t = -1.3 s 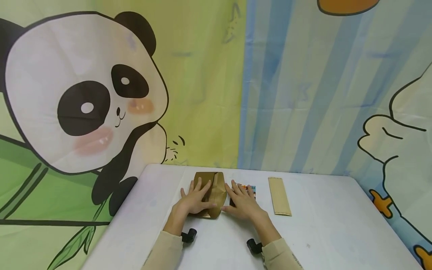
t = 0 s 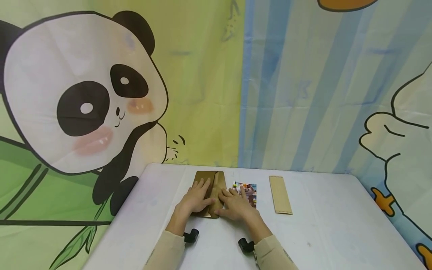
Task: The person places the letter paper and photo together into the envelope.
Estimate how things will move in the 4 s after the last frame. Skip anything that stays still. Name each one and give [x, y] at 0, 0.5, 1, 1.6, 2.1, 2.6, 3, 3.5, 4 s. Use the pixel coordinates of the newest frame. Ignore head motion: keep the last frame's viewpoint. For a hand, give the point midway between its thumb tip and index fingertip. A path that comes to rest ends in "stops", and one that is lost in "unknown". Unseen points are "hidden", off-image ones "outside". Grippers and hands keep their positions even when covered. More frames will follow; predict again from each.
left hand: [210, 190] [210, 195] [209, 205] [205, 206] stops

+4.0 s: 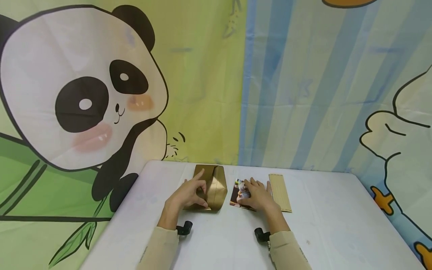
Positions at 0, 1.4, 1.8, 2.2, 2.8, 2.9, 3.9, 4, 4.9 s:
colorful cartoon animal photo: [244, 194] [237, 182] [228, 184] [226, 187] [220, 189] [219, 189] [214, 189] [214, 189] [210, 188]
right hand: [241, 191] [242, 178] [233, 180] [230, 182] [227, 185] [226, 186] [218, 185] [217, 185] [213, 186]

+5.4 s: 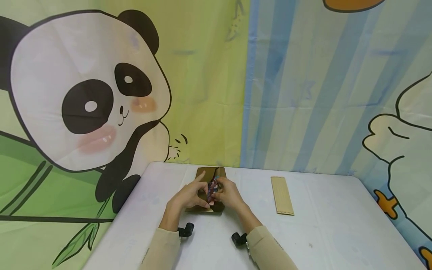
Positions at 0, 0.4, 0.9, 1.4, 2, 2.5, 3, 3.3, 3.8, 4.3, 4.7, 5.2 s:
right hand: [212, 190] [211, 191] [211, 189] [212, 193] [212, 197] [216, 195] [231, 188] [241, 186] [250, 180] [258, 177] [264, 179] [269, 183]

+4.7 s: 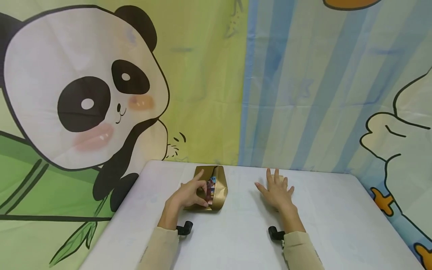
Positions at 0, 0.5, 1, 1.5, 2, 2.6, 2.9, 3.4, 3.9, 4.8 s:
folded tan letter paper: [280, 194] [279, 193] [278, 193] [276, 193] [275, 194] [274, 193] [267, 188] [253, 183] [237, 186] [222, 188]
right hand: [262, 177] [267, 181] [270, 181] [272, 182] [272, 183] [270, 183] [267, 179] [256, 176] [241, 180] [225, 184]

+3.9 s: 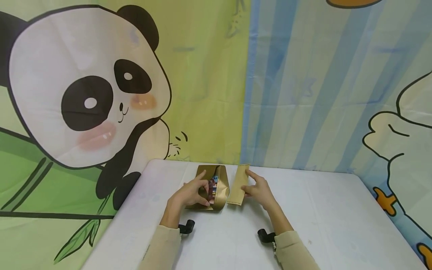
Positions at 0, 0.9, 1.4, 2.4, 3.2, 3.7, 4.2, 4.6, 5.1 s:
folded tan letter paper: [238, 185] [224, 187] [219, 188] [216, 189] [215, 188] [213, 188] stops
right hand: [242, 179] [227, 183] [222, 183] [217, 185] [216, 186] [213, 189] [211, 189] stops

